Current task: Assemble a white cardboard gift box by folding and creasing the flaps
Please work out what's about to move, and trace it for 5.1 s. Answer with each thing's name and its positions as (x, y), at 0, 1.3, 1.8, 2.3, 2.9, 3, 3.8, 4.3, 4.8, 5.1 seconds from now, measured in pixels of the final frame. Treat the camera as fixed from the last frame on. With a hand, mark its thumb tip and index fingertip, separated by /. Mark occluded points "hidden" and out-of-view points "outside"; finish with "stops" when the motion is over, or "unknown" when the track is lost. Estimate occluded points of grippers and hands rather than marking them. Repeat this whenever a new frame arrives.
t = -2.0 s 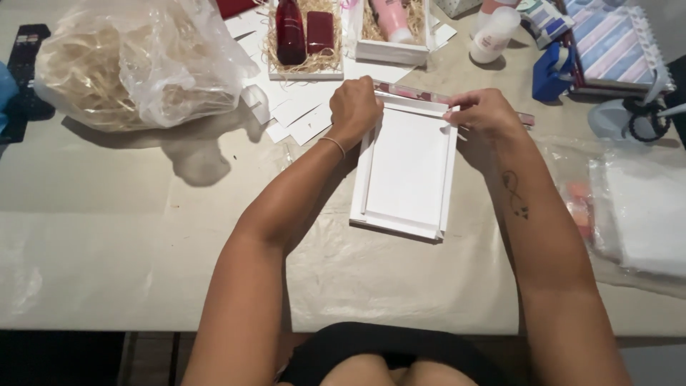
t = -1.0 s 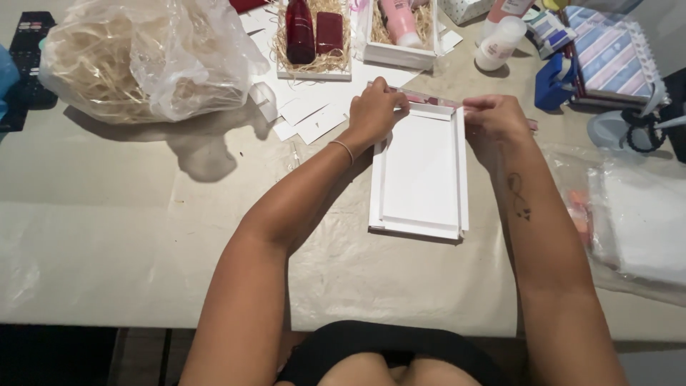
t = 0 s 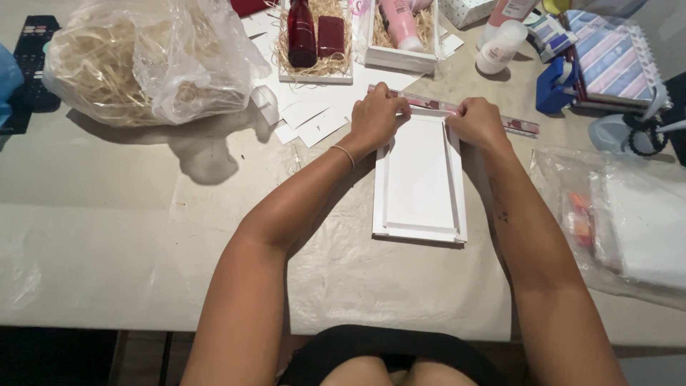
white cardboard gift box: (419, 175) (423, 173) (422, 170) (423, 158) (430, 159) (429, 159) (428, 154) (426, 161) (418, 173) (423, 172)
left hand: (406, 117)/(408, 118) (387, 145)/(388, 133) (385, 157)/(384, 145) (384, 172)/(390, 146) (394, 211)/(384, 187) (381, 226)/(383, 188) (391, 210)/(388, 202) (376, 201)/(369, 203) (386, 214)/(373, 224) (371, 222)/(366, 217)
right hand: (450, 118)/(455, 120) (450, 142)/(448, 128) (453, 158)/(455, 145) (454, 183)/(455, 148) (453, 238)/(457, 195) (451, 233)/(456, 205) (443, 225)/(447, 222) (459, 227)/(456, 230) (456, 237)/(459, 242) (453, 249)/(456, 244)

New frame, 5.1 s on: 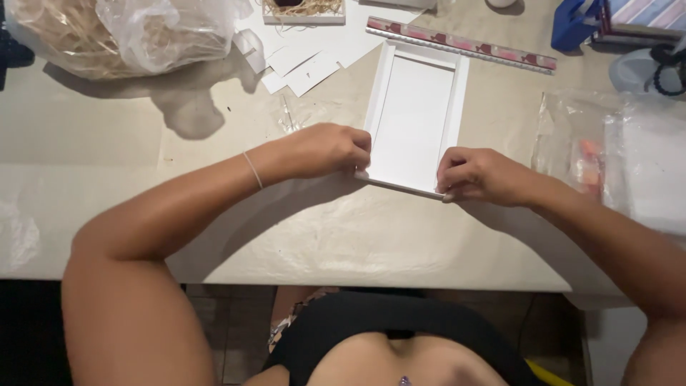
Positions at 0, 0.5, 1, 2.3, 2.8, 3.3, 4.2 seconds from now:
white cardboard gift box: (413, 120) (413, 119) (411, 123) (427, 101) (415, 66) outside outside
left hand: (358, 174)/(352, 169) (352, 173)/(357, 157) (378, 124)/(374, 117) (400, 92)/(384, 60) (388, 4)/outside outside outside
right hand: (443, 201)/(447, 196) (444, 202)/(449, 180) (441, 148)/(443, 136) (449, 63)/(449, 14) (453, 15)/outside outside outside

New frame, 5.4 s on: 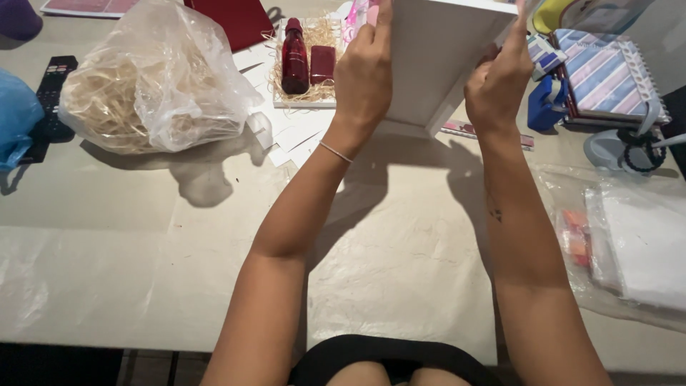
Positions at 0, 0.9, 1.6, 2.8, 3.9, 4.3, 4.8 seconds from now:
white cardboard gift box: (437, 64) (432, 60) (436, 59) (405, 136) (402, 159) stops
left hand: (367, 48)/outside (371, 65)/(373, 58) (387, 60)/(381, 22) (376, 64)/(388, 59) (367, 113)/(355, 107) (358, 107)/(358, 104) (358, 108)/(363, 105)
right hand: (501, 64)/outside (463, 81)/(476, 68) (473, 51)/(491, 31) (469, 66)/(478, 53) (433, 108)/(432, 108) (431, 115)/(436, 109) (439, 111)/(437, 113)

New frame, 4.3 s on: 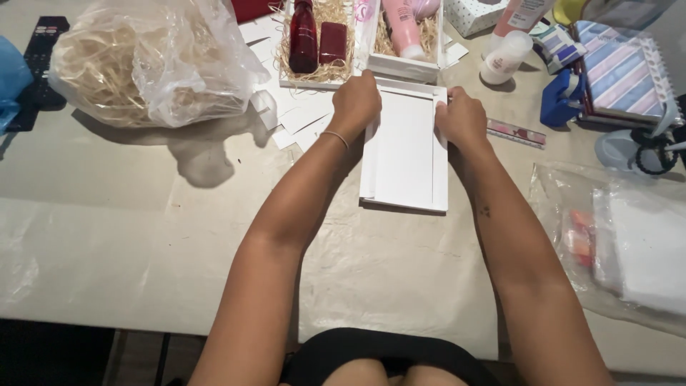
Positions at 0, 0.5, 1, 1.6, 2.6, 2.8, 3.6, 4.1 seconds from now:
white cardboard gift box: (405, 145) (406, 147) (406, 151) (405, 173) (419, 158) (423, 155) (423, 150) (425, 146)
left hand: (367, 90)/(367, 87) (366, 91)/(372, 89) (414, 114)/(414, 104) (400, 109)/(401, 104) (386, 90)/(402, 86) (369, 98)/(382, 74) (374, 126)/(384, 99) (366, 121)/(378, 71)
right hand: (443, 103)/(448, 97) (452, 99)/(449, 102) (443, 97)/(451, 86) (428, 110)/(426, 110) (433, 123)/(457, 135) (438, 126)/(441, 118) (439, 117)/(439, 113) (430, 130)/(438, 113)

